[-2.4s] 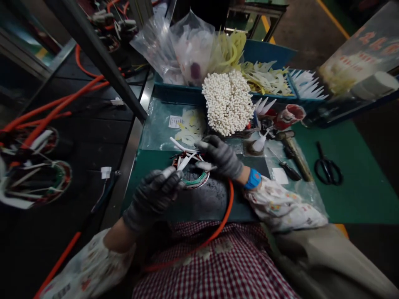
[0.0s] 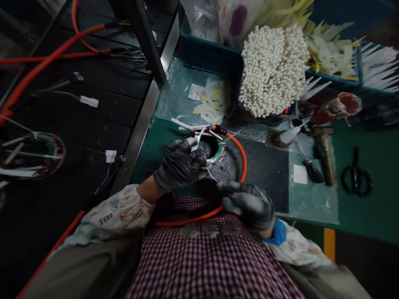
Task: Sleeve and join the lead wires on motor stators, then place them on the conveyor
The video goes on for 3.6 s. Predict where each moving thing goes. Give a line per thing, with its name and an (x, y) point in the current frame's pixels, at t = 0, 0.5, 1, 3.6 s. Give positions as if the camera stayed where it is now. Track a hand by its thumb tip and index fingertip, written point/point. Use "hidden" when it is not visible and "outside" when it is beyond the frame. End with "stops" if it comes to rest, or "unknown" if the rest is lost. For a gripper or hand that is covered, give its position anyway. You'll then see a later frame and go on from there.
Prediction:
motor stator with orange cable: (207, 148) (205, 150) (203, 150) (209, 162)
small white glue bottle: (289, 135) (289, 135) (289, 135) (239, 186)
white tying string: (211, 174) (208, 168) (209, 167) (220, 199)
left hand: (205, 169)/(204, 160) (204, 167)/(201, 163) (204, 169)/(200, 159) (204, 171)/(205, 151)

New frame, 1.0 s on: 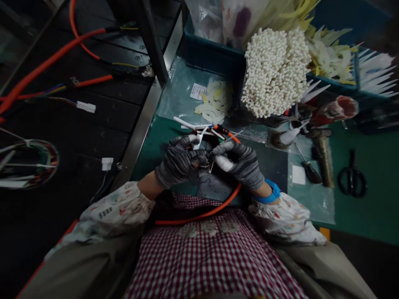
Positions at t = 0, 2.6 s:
motor stator with orange cable: (204, 149) (210, 162)
small white glue bottle: (289, 136) (240, 185)
white tying string: (211, 166) (221, 198)
left hand: (205, 168)/(201, 158) (206, 170)/(206, 150)
right hand: (215, 157)/(212, 155) (232, 185)/(229, 176)

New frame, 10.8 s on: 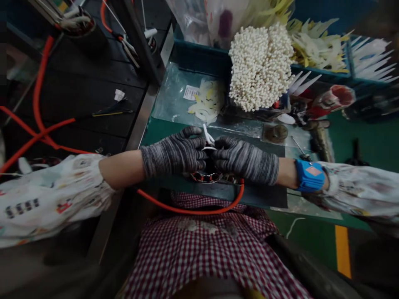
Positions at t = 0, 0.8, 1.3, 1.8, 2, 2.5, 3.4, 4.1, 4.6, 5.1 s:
motor stator with orange cable: (208, 162) (218, 169) (211, 167) (205, 162) (205, 161) (210, 166) (205, 163) (211, 176) (213, 175) (216, 176)
curved green circuit board: hidden (239, 179) (258, 178) (233, 166) (233, 167) (249, 160) (196, 170) hidden hidden hidden
left hand: (199, 160)/(200, 167) (234, 165)/(239, 164) (238, 179)/(238, 168) (198, 114)/(195, 107) (199, 110)/(196, 107) (197, 162)/(211, 144) unknown
right hand: (207, 165)/(205, 166) (249, 211)/(242, 181) (244, 179)/(249, 175) (223, 174)/(223, 166) (222, 177)/(222, 173) (257, 160)/(240, 153) (199, 173)/(192, 167) (206, 195)/(195, 188) (222, 191)/(229, 175) (215, 192)/(225, 161)

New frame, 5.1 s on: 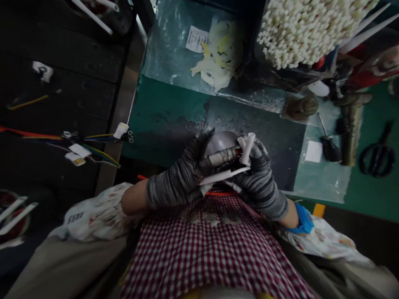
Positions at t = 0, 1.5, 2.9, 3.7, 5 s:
motor stator with orange cable: (223, 156) (216, 136) stops
curved green circuit board: hidden (215, 153) (225, 152) hidden hidden
white tying string: hidden hidden (243, 169) (232, 162) (232, 160)
left hand: (211, 178)/(238, 154) (217, 143)/(210, 92) (225, 157)/(222, 152) (227, 158)/(232, 145) (225, 158)/(222, 150)
right hand: (220, 172)/(236, 138) (224, 130)/(224, 123) (275, 183)/(258, 183) (234, 151)/(226, 148) (237, 155)/(234, 152)

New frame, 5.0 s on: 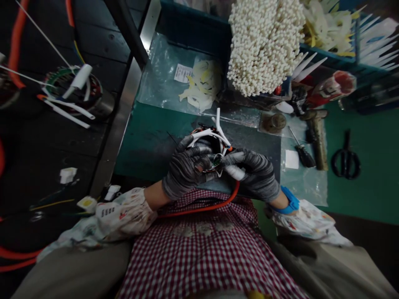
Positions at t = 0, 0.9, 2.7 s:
motor stator with orange cable: (206, 152) (203, 151) (198, 142)
white tying string: (219, 172) hidden (224, 134)
left hand: (215, 170)/(211, 163) (211, 166)/(213, 164) (199, 160)/(194, 159)

